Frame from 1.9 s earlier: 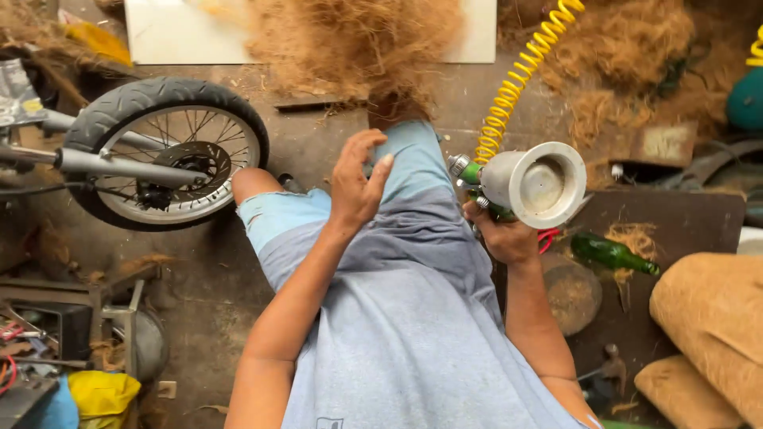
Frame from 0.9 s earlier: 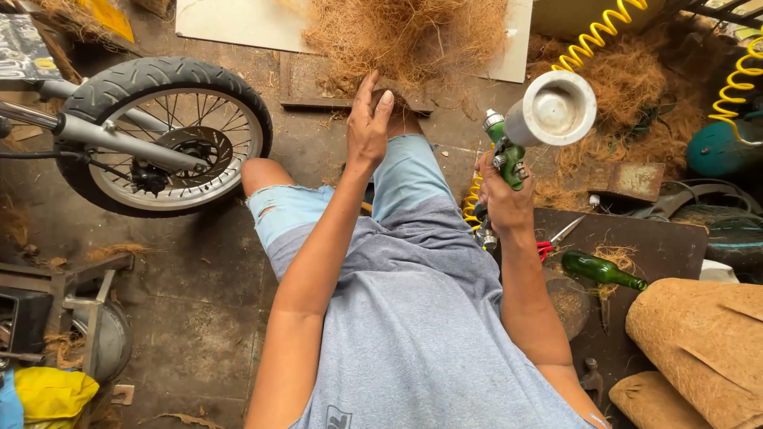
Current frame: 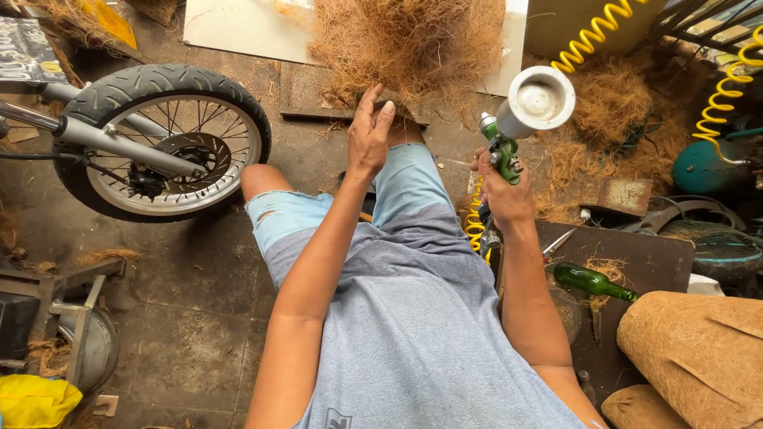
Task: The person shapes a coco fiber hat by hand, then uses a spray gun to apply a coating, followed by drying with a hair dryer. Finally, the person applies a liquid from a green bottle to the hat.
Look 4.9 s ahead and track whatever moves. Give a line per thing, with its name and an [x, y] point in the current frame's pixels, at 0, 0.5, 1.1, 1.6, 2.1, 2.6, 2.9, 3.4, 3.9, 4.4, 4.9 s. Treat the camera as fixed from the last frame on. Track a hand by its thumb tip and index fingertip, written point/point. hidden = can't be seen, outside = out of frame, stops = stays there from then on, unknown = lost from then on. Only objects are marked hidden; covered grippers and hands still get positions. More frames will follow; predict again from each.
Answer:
green spray gun with metal cup: [513, 129] [470, 111] [506, 108] [484, 127] [491, 112] [477, 93] [474, 108] [544, 48] [577, 90] [553, 89] [516, 79]
coco fiber hat: [408, 30] [408, 30] [408, 30] [432, 0] outside outside outside outside outside [404, 6] [405, 8]
left hand: [389, 103]/[380, 83] [389, 103]/[382, 85] [344, 83]/[331, 69] [392, 92]/[387, 80] [416, 106]/[412, 85] [414, 107]/[410, 87] [410, 109]/[405, 91] [405, 107]/[403, 91] [433, 89]/[414, 100] [327, 77]/[330, 83] [365, 95]/[340, 103]
right hand: [485, 152]/[479, 158] [445, 140]/[448, 151] [474, 127]/[471, 130] [457, 152]/[457, 156] [464, 140]/[464, 150] [452, 126]/[455, 138] [451, 140]/[453, 150] [505, 81]/[500, 93] [532, 117]/[522, 119] [515, 118]/[508, 121] [487, 117]/[491, 137]

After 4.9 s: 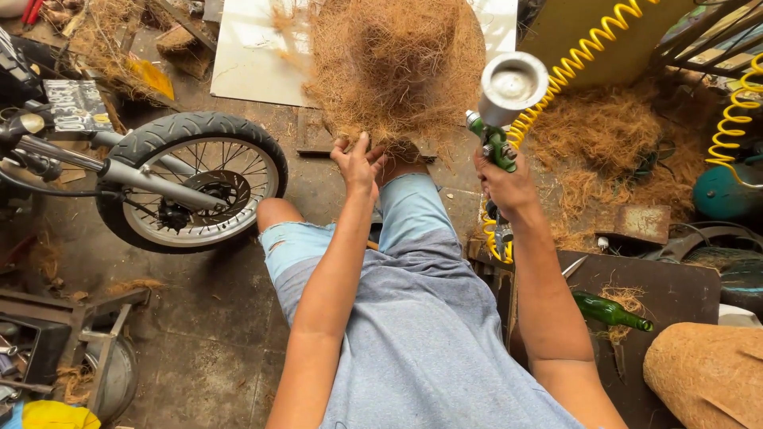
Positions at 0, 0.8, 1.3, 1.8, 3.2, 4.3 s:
green spray gun with metal cup: [498, 113] [522, 111] [518, 65] [463, 120] [504, 113] [448, 107]
coco fiber hat: [396, 57] [383, 58] [374, 60] [371, 65] [373, 55] [394, 45]
left hand: [365, 132]/[345, 140] [351, 120]/[342, 121] [333, 122]/[328, 130] [347, 127]/[333, 134] [366, 136]/[357, 139] [349, 119]/[353, 125]
right hand: [475, 147]/[480, 166] [496, 146]/[502, 166] [487, 104]/[495, 123] [451, 166]/[457, 173] [478, 146]/[476, 155] [427, 143]/[432, 151]

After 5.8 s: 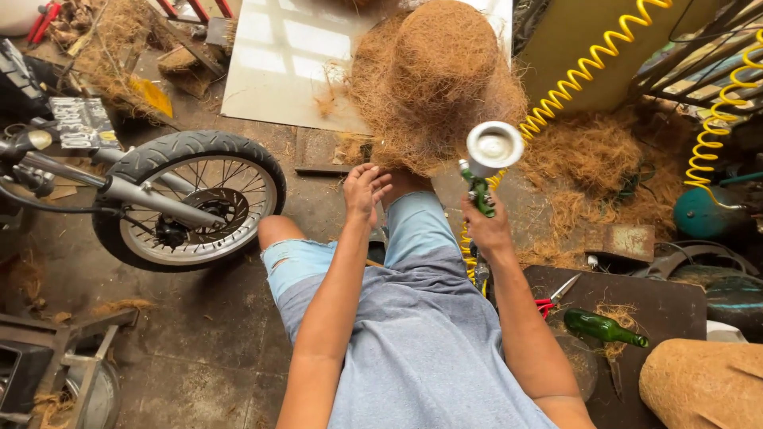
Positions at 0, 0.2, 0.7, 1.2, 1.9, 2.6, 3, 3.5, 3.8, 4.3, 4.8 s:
green spray gun with metal cup: [484, 170] [445, 150] [512, 143] [624, 219] [553, 191] [577, 221] [549, 209] [545, 210] [525, 160] [500, 129] [478, 93]
coco fiber hat: [439, 77] [439, 77] [439, 77] [439, 77] [439, 77] [439, 77] [439, 77] [436, 79] [443, 79] [465, 85] [460, 78]
left hand: [377, 168]/[373, 167] [381, 164]/[377, 162] [368, 187]/[364, 184] [350, 225]/[351, 224] [346, 212]/[344, 206] [348, 168]/[345, 161] [372, 139]/[363, 140] [359, 71]/[340, 61] [374, 98]/[354, 65] [413, 126]/[393, 101] [412, 131]/[394, 104]
right hand: [465, 194]/[469, 204] [430, 186]/[434, 191] [475, 172]/[479, 160] [578, 215]/[572, 204] [512, 198]/[508, 188] [535, 219]/[528, 209] [510, 214]/[504, 204] [509, 201]/[497, 222] [495, 168]/[492, 169] [469, 157]/[468, 162] [451, 125]/[452, 140]

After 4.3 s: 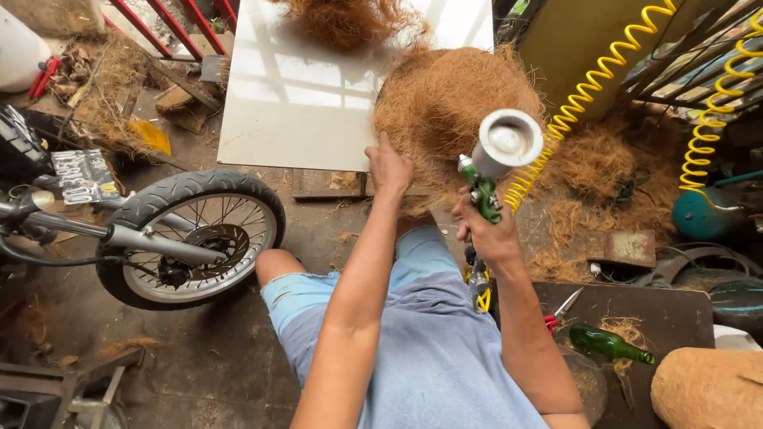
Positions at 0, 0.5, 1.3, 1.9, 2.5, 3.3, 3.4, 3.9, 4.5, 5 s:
green spray gun with metal cup: [491, 167] [469, 133] [463, 123] [466, 171] [630, 199] [521, 106] [534, 76] [572, 4] outside hidden
coco fiber hat: [455, 119] [450, 114] [450, 115] [458, 117] [439, 118] [424, 99] stops
left hand: [407, 159]/[387, 136] [407, 165]/[388, 139] [398, 171]/[383, 139] [403, 170]/[388, 140] [366, 145]/[357, 118] [343, 156]/[323, 131] [359, 177]/[336, 152] [407, 200]/[388, 181] [494, 69]/[486, 43] [597, 15]/outside
right hand: [464, 195]/[463, 198] [444, 164]/[446, 177] [440, 155]/[444, 166] [450, 205]/[453, 204] [580, 202]/[579, 196] [514, 136]/[510, 124] [533, 109]/[536, 104] [580, 45]/[588, 43] outside unknown

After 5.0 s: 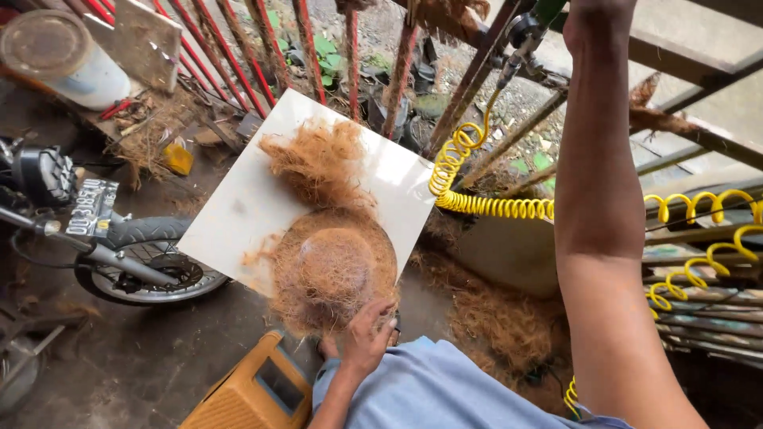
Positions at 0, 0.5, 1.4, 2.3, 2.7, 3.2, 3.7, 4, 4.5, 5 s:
black hair dryer: hidden hidden outside outside [536, 262] [402, 302] [386, 318] [365, 333] [314, 353] [277, 358]
left hand: [392, 318]/[392, 300] [401, 317]/[399, 298] [513, 322]/[506, 325] [551, 343]/[539, 342] [433, 332]/[432, 323] [331, 350]/[329, 343] [309, 345]/[308, 334] [313, 337]/[310, 324] [307, 343]/[307, 332] [288, 352]/[290, 341]

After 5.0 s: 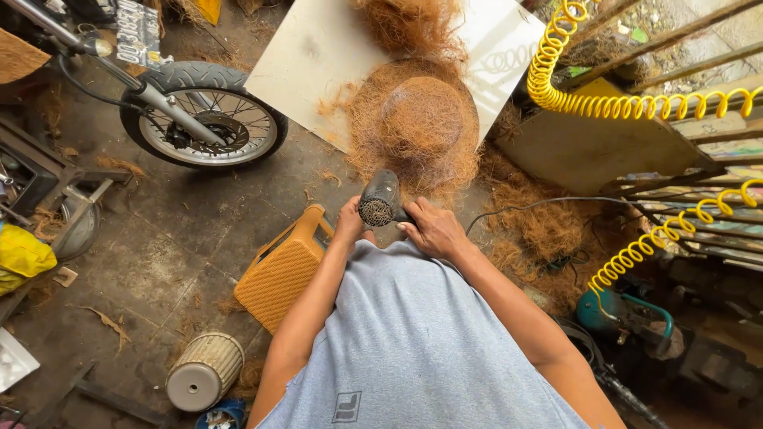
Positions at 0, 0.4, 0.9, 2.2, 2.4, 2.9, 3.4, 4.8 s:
black hair dryer: [380, 201] [376, 201] [418, 203] [418, 200] [449, 194] [444, 195] [378, 163] [405, 71]
left hand: [372, 207]/[372, 197] [371, 201]/[372, 194] [374, 204]/[373, 197] [386, 213]/[386, 205] [386, 214]/[385, 205] [387, 212]/[386, 203] [376, 214]/[377, 206] [377, 212]/[376, 204]
right hand: [400, 226]/[403, 210] [396, 227]/[399, 208] [430, 229]/[436, 212] [428, 226]/[433, 212] [454, 222]/[458, 213] [448, 221]/[452, 214] [391, 190]/[397, 176] [411, 100]/[413, 110]

